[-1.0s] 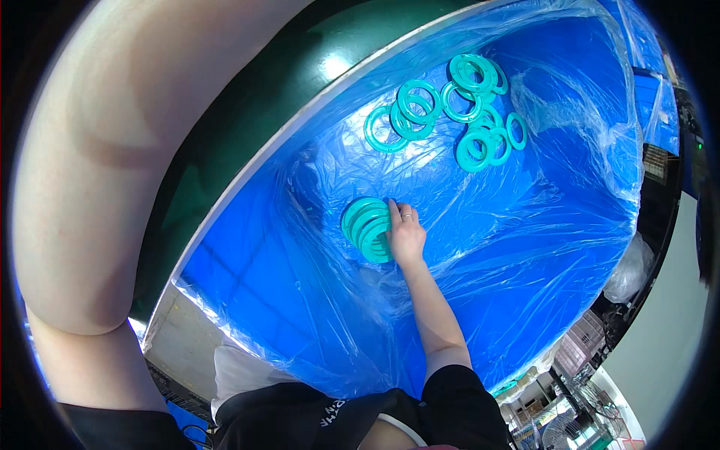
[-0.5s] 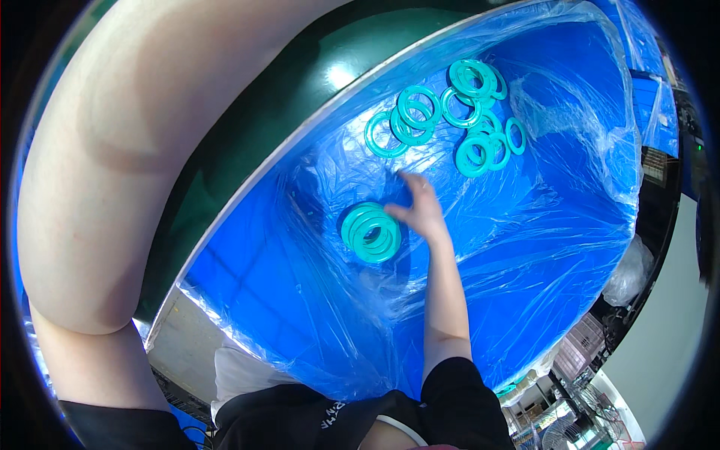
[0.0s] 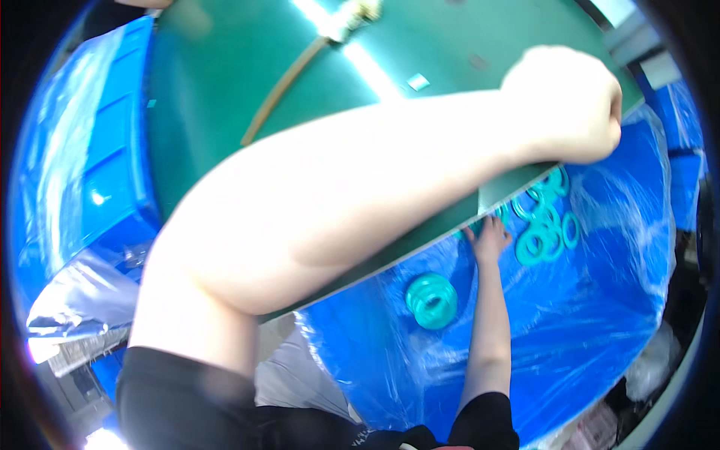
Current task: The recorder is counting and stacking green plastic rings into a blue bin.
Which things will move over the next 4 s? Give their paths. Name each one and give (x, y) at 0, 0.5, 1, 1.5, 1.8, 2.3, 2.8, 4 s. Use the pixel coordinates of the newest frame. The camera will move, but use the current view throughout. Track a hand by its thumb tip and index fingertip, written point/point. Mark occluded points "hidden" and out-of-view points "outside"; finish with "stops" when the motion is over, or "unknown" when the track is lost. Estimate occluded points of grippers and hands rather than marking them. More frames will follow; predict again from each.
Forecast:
bunch of green plastic rings: (499, 211) (465, 214) (533, 243) (530, 276) (515, 275) (506, 244) (466, 227) (433, 292)
small stack of green plastic rings: (531, 246) (531, 246) (531, 246) (520, 259) (491, 258) (456, 236) (452, 228) (422, 292)
left hand: (598, 120)/(598, 117) (610, 116)/(600, 113) (615, 126)/(598, 122) (621, 135)/(605, 127) (622, 139)/(607, 132) (622, 140)/(605, 134) (623, 141)/(608, 133) (610, 119)/(595, 112)
right hand: (470, 226)/(484, 214) (445, 233)/(459, 223) (511, 247)/(525, 250) (516, 274)/(517, 276) (477, 281)/(492, 281) (468, 247)/(483, 249) (435, 241)/(449, 232) (416, 308)/(418, 297)

